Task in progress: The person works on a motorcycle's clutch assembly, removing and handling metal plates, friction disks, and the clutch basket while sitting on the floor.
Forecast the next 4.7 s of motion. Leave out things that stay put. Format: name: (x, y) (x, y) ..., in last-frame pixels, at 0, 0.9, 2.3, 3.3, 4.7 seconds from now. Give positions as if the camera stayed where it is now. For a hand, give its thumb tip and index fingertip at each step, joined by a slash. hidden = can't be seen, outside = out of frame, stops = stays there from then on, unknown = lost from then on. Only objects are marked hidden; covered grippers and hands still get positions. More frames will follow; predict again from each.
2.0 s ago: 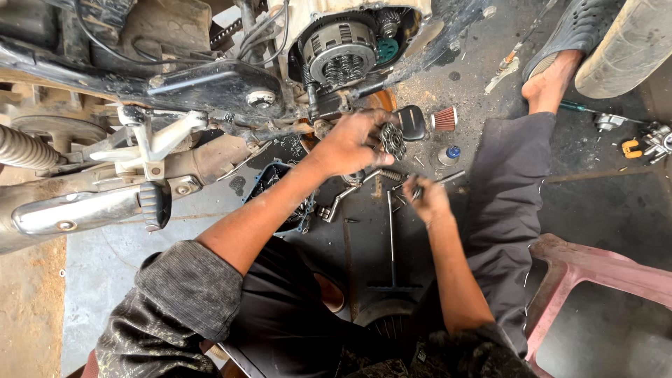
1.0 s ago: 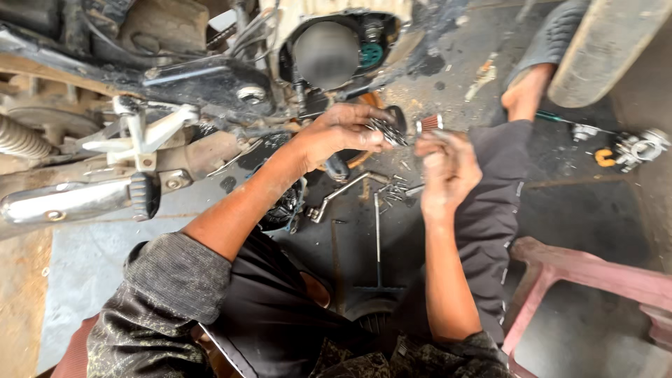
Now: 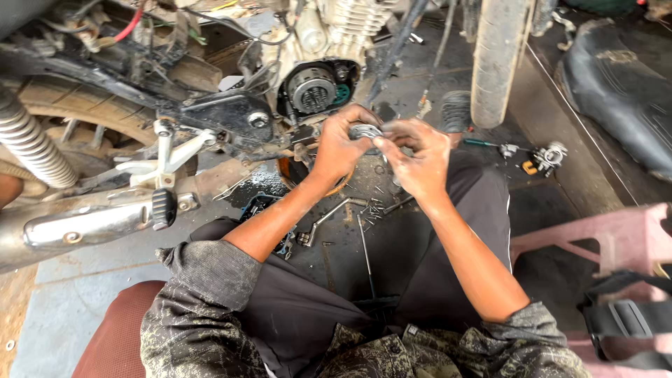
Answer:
round metal clutch lifter plate: (365, 133) (363, 129) (377, 113) (390, 127) (394, 99)
small ball bearing: (365, 131) hidden hidden (358, 124) (396, 112)
left hand: (377, 138)/(376, 125) (363, 124)/(372, 95) (396, 106)/(378, 58) (364, 133)/(361, 114) (385, 109)/(389, 94)
right hand: (377, 135)/(383, 128) (385, 117)/(387, 99) (385, 141)/(363, 114) (398, 145)/(391, 113) (399, 124)/(401, 95)

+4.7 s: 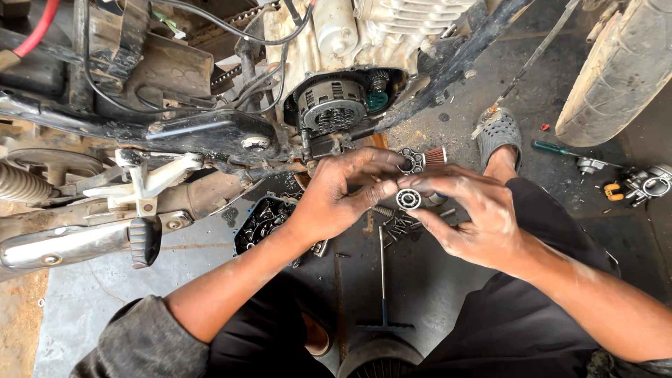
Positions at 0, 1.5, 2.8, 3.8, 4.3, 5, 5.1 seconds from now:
small ball bearing: (408, 198) hidden (390, 159) (406, 172) (414, 172) (416, 163) (417, 163)
left hand: (393, 187)/(403, 161) (394, 185)/(368, 114) (393, 165)/(363, 96) (406, 180)/(384, 108) (396, 160)/(385, 113) (397, 168)/(382, 110) (395, 166)/(381, 109)
right hand: (413, 210)/(418, 178) (405, 252)/(402, 183) (446, 197)/(451, 157) (415, 190)/(417, 152) (414, 185)/(421, 154) (408, 180)/(429, 154) (409, 178)/(427, 153)

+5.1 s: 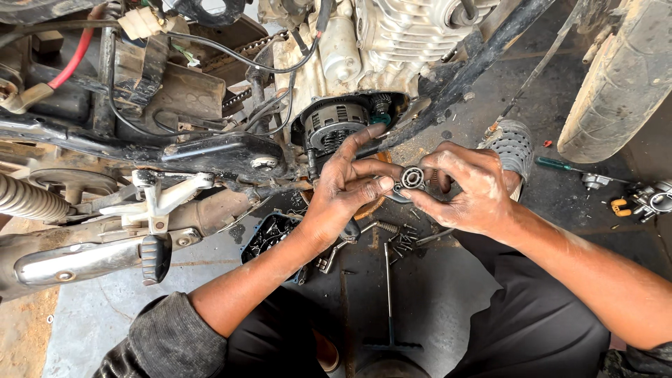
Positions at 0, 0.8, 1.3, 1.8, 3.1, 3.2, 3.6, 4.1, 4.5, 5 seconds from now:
small ball bearing: (413, 177) (416, 171) (409, 176) hidden (391, 174) (364, 180) (398, 186) (371, 189) (399, 177) (380, 187)
left hand: (392, 181)/(379, 128) (389, 179)/(384, 132) (402, 191)/(384, 132) (400, 187)/(388, 124) (396, 179)/(368, 110) (401, 182)/(374, 111) (406, 188)/(380, 118) (405, 194)/(387, 122) (406, 184)/(385, 125) (408, 199)/(405, 137)
right hand: (406, 192)/(422, 168) (414, 185)/(429, 168) (411, 187)/(419, 167) (407, 211)/(397, 178) (416, 222)/(416, 172) (402, 232)/(401, 175) (433, 215)/(435, 174) (405, 251)/(397, 186) (457, 207)/(474, 180) (398, 251)/(397, 185)

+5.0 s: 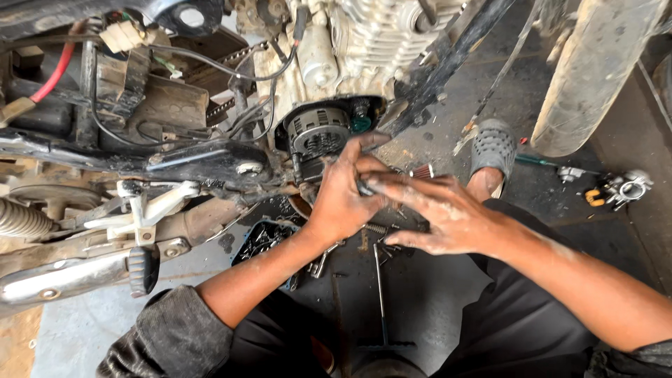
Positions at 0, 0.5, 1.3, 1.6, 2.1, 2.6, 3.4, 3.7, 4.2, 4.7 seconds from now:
small ball bearing: (365, 186) (389, 176) (406, 181) (402, 186) (400, 193) hidden hidden (400, 189) (373, 188) (367, 185)
left hand: (393, 196)/(386, 136) (396, 181)/(375, 124) (394, 187)/(382, 130) (400, 198)/(386, 131) (395, 196)/(388, 132) (397, 203)/(394, 134) (400, 203)/(396, 136) (394, 194)/(389, 129) (396, 198)/(385, 129) (392, 194)/(381, 126)
right hand: (385, 246)/(379, 182) (419, 181)/(418, 153) (401, 197)/(409, 149) (399, 201)/(400, 161) (400, 206)/(397, 173) (395, 210)/(388, 183) (396, 209)/(389, 180) (401, 201)/(397, 167) (392, 202)/(387, 173) (398, 218)/(387, 181)

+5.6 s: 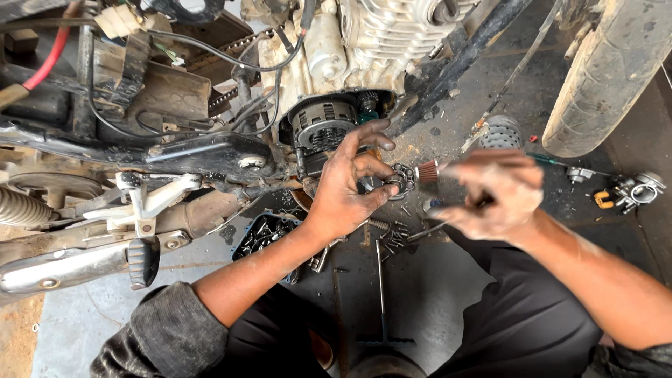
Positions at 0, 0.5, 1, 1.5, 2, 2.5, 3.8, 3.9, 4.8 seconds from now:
small ball bearing: (394, 183) (369, 185) (390, 179) (371, 184) (373, 184) (387, 180) (372, 188) (372, 187) (396, 188)
left hand: (396, 195)/(385, 123) (392, 196)/(390, 124) (393, 191)/(381, 119) (398, 197)/(388, 124) (394, 194)/(385, 123) (390, 190)/(380, 122) (395, 200)/(393, 130) (395, 200)/(392, 129) (371, 170)/(377, 115)
right hand: (437, 206)/(444, 166) (390, 239)/(383, 178) (430, 224)/(430, 162) (411, 240)/(408, 179) (398, 238)/(387, 175) (431, 213)/(432, 171) (410, 201)/(393, 182) (411, 199)/(392, 180) (401, 199)/(396, 175)

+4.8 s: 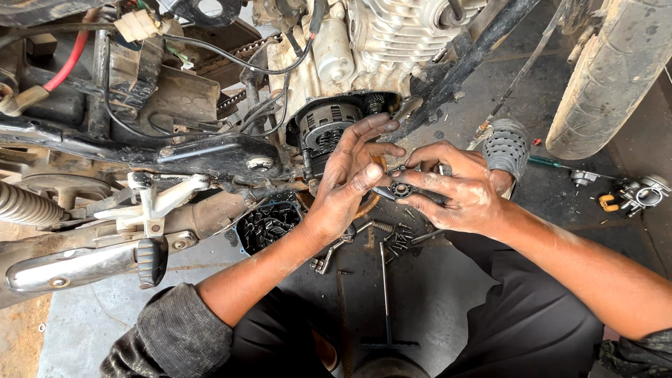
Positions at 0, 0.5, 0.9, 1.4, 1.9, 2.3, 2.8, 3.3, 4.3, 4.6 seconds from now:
small ball bearing: (401, 189) (399, 189) (383, 183) (379, 189) (386, 183) (388, 175) (382, 172) (402, 176) (412, 174) (414, 176)
left hand: (379, 169)/(384, 117) (393, 194)/(386, 119) (395, 205)/(398, 125) (398, 202)/(400, 133) (383, 162)/(374, 118) (362, 141)/(369, 116) (352, 135)/(361, 117) (368, 153)/(375, 115) (386, 185)/(391, 117) (388, 190)/(393, 123)
right hand: (406, 200)/(402, 176) (407, 200)/(396, 177) (408, 200)/(392, 183) (399, 220)/(384, 187) (405, 214)/(392, 170) (405, 207)/(402, 147) (417, 207)/(410, 182) (411, 184)/(402, 159) (409, 189)/(410, 164) (406, 187)/(409, 173)

